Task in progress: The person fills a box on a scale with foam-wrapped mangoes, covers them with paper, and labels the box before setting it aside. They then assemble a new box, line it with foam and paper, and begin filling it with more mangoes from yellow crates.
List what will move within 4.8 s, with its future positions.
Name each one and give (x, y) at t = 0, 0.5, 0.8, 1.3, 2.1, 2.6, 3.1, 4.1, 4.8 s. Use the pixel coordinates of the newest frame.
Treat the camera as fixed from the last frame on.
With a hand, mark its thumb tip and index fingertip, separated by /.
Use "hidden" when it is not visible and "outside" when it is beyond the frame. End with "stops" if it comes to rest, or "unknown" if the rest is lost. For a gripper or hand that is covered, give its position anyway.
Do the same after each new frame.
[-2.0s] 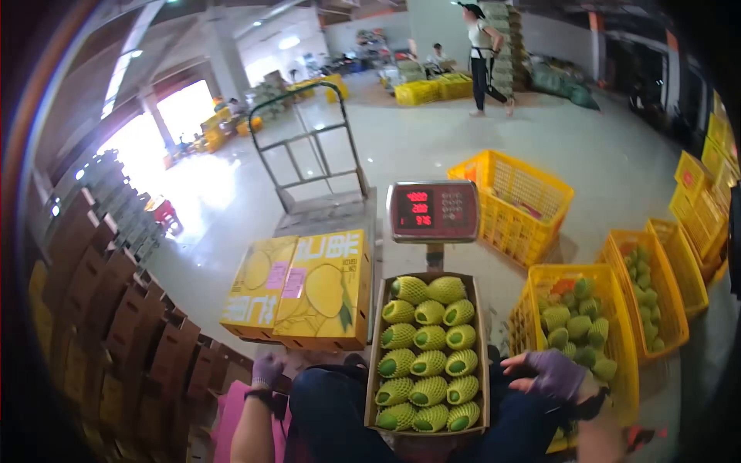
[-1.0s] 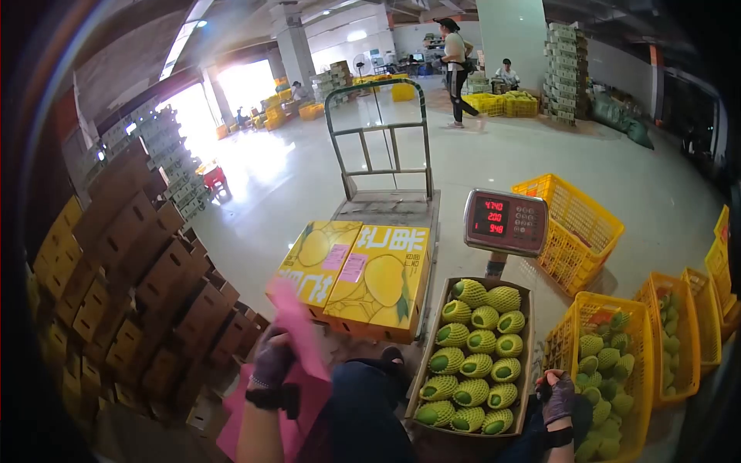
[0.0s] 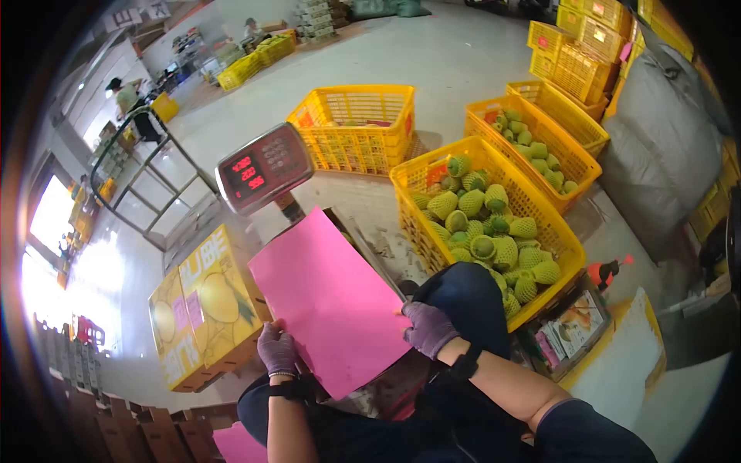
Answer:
white foam net sheet: hidden (631, 361) (629, 365) (665, 323) (500, 390) (258, 379) (237, 309) (320, 309) (364, 264)
printed mango leaflet: (577, 325) (577, 325) (577, 325) (577, 325) (581, 319) (586, 311) (328, 305) hidden hidden
pink paper sheet: hidden hidden hidden hidden hidden hidden hidden outside (244, 461)
left hand: (284, 332)/(285, 321) (272, 323)/(272, 314) (247, 302)/(242, 286) (368, 319)/(364, 295) (242, 346)/(216, 317) (248, 362)/(220, 324) (295, 329)/(273, 286) outside outside
right hand: (404, 329)/(396, 310) (619, 309)/(623, 306) (603, 368)/(611, 372) (648, 338)/(644, 342) (564, 337)/(569, 328) (577, 322)/(581, 320) (355, 334)/(347, 325) (407, 287)/(410, 280) (446, 254)/(451, 249)

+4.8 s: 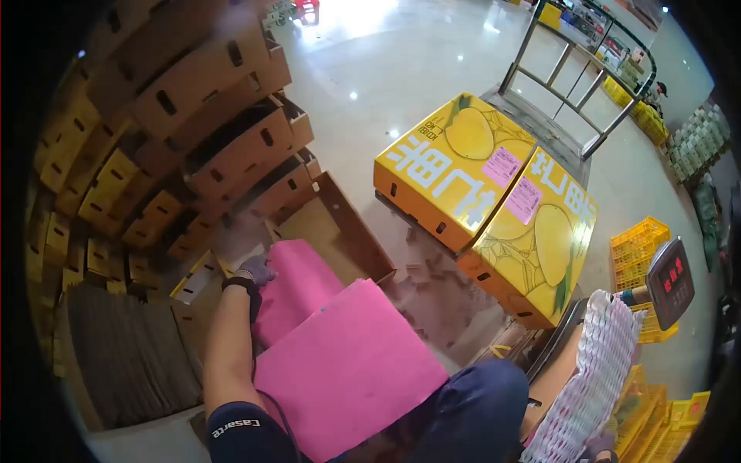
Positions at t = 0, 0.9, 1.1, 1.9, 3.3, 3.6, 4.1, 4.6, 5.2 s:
white foam net sheet: (588, 380) (584, 380) (580, 375) (593, 381) (585, 389) (592, 396) (613, 410) hidden hidden
pink paper sheet: (295, 287) (274, 230) (354, 249) (393, 366) stops
yellow mango-print box lid: (206, 289) (206, 289) (206, 289) (220, 305) (111, 125) (530, 101) (565, 323) (594, 371) (599, 383)
left hand: (277, 279)/(270, 268) (243, 248)/(246, 234) (268, 338)/(277, 332) (255, 329)/(255, 316) outside outside (551, 395)/(542, 383) (589, 387)/(576, 383) (594, 419)/(578, 405)
right hand: (592, 435)/(594, 436) (584, 440)/(593, 436) (584, 440)/(595, 436) (590, 437)/(598, 433) (585, 438)/(593, 435) (584, 440)/(590, 436) (587, 445)/(592, 440) (602, 445)/(598, 437) (609, 453)/(606, 432)

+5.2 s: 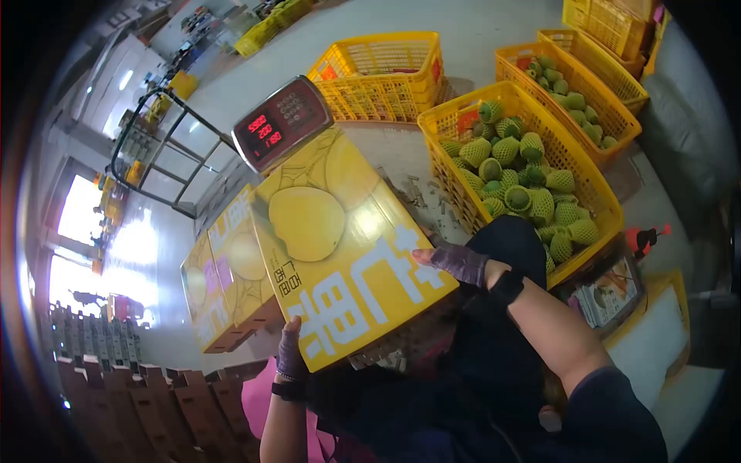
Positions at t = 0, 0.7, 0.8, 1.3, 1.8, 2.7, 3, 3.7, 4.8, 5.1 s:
left hand: (292, 318)/(311, 306) (286, 307)/(308, 297) (289, 298)/(313, 293) (347, 374)/(362, 364) (359, 345)/(371, 331) (311, 323)/(303, 307) (325, 303)/(299, 283) (330, 285)/(304, 265) (277, 252)/(266, 227) (292, 312)/(286, 297)
right hand: (411, 255)/(408, 236) (411, 246)/(406, 244) (405, 232)/(399, 246) (364, 216)/(352, 181) (285, 197)/(301, 163) (316, 231)/(319, 193) (383, 299)/(377, 253) (389, 275)/(377, 236) (505, 185)/(504, 176) (596, 293)/(601, 293)

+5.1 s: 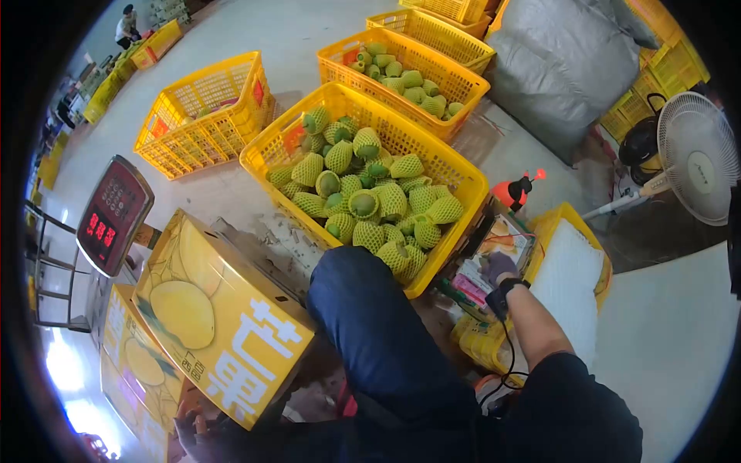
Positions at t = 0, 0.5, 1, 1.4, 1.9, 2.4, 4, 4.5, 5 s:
pink shipping label: (469, 287) (476, 282) (284, 421) outside outside outside (208, 271) (203, 275) (197, 288)
white label backing paper: hidden hidden hidden hidden hidden hidden (243, 307) (250, 308) outside
left hand: (196, 414)/(185, 401) (226, 439)/(212, 422) (252, 414)/(247, 407) (264, 449)/(257, 442) (274, 453)/(271, 447) outside (254, 321)/(243, 310) (265, 327)/(253, 314) outside
right hand: (483, 263)/(489, 260) (491, 274)/(495, 272) (315, 393)/(324, 376) (265, 454)/(266, 429) (280, 454)/(279, 441) outside (199, 254)/(196, 248) (195, 263)/(191, 259) (243, 323)/(217, 292)

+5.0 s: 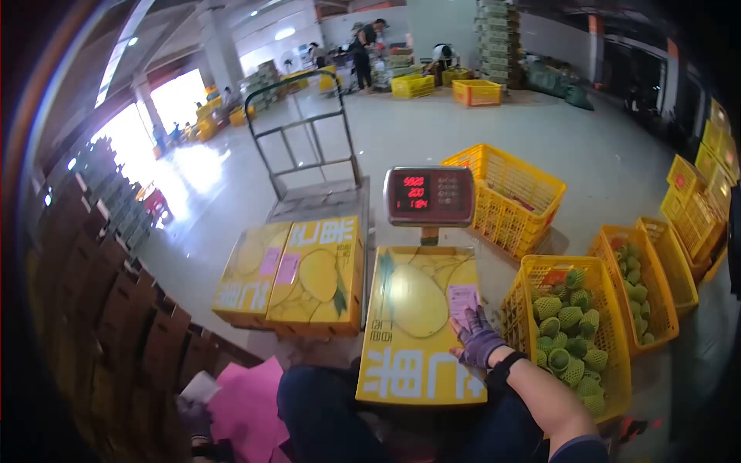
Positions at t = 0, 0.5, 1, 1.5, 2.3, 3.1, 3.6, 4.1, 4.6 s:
yellow mango-print box lid: (425, 322) (425, 322) (427, 322) (421, 313) (386, 330) (241, 271) (240, 262) stops
pink shipping label: (464, 306) (463, 312) (465, 307) (464, 295) (456, 311) (254, 245) (256, 237) stops
empty brown cardboard box: hidden hidden hidden hidden (222, 361) (222, 361) (222, 361) (219, 369) (251, 379)
left hand: (194, 398)/(189, 392) outside (355, 350)/(357, 353) (356, 360)/(370, 348) (287, 418)/(304, 391) (224, 303)/(206, 300) (212, 357)/(212, 356) (217, 406)/(217, 406) (260, 419)/(264, 425)
right hand: (452, 351)/(456, 318) (460, 370)/(467, 341) (492, 353)/(486, 361) (493, 353)/(479, 355) (482, 353)/(466, 344) (317, 324)/(309, 293) (331, 352)/(322, 329) (267, 433)/(247, 421) (272, 433)/(258, 423)

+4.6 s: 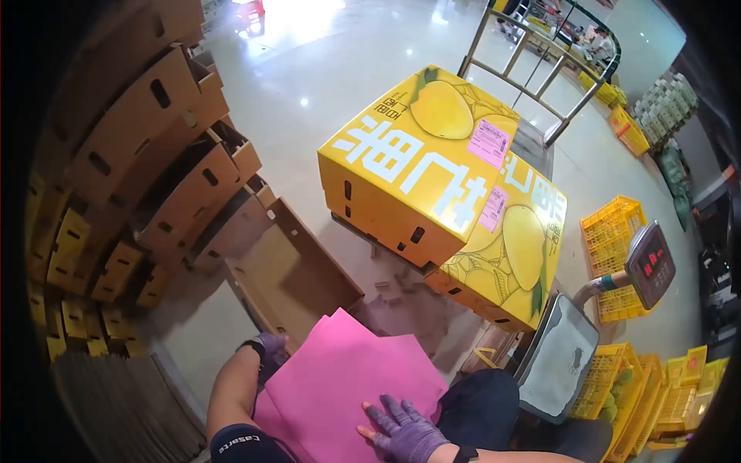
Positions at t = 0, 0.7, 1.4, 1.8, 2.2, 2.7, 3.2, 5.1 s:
empty brown cardboard box: (292, 275) (304, 249) (304, 243) (302, 241) (307, 241) (317, 237) (367, 261) hidden
left hand: (286, 338)/(285, 345) (312, 298)/(315, 304) (319, 284)/(321, 289) (318, 290)/(320, 296) (332, 288)/(332, 295) (379, 269)/(361, 259) (409, 300)/(403, 301) unknown
right hand: (383, 445)/(362, 426) (383, 448)/(360, 425) (379, 446)/(359, 428) (407, 310)/(404, 268) (428, 225)/(415, 188) (437, 188)/(425, 156) (431, 198)/(442, 153) unknown

